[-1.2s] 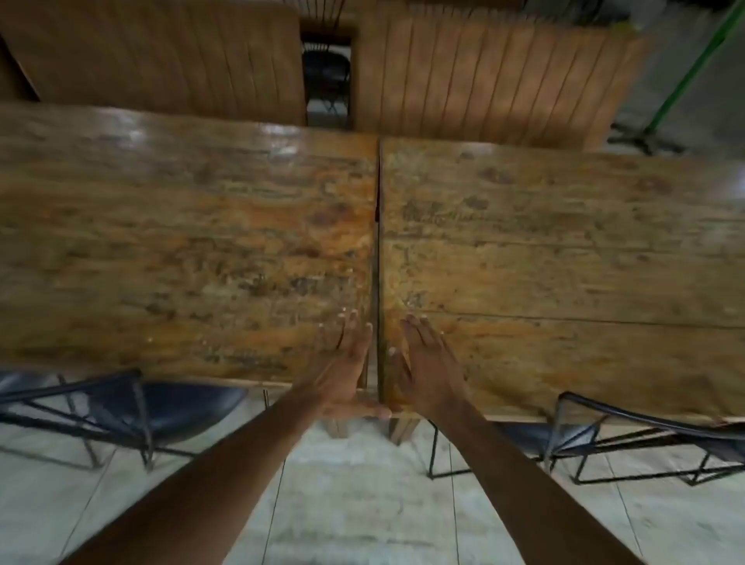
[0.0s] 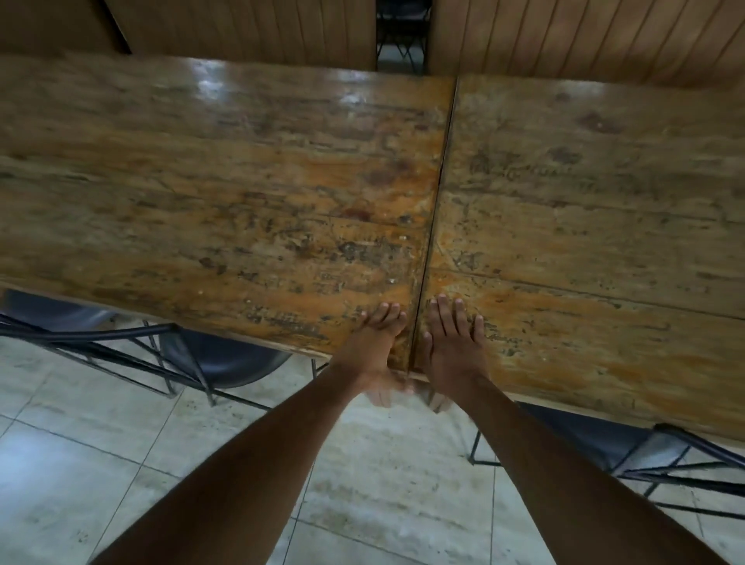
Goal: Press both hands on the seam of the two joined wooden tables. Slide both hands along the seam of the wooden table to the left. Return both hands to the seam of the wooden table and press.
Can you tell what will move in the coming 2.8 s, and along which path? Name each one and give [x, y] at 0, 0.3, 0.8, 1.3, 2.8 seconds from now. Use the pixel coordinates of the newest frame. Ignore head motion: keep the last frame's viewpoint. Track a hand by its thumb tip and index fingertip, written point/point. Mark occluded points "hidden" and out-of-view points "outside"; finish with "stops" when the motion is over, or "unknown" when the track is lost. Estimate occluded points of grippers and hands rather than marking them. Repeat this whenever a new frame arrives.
left hand: [414, 388]/[405, 310] [290, 331]/[283, 261] outside outside outside
right hand: [428, 331]/[436, 300] [299, 303]/[314, 254] outside outside outside

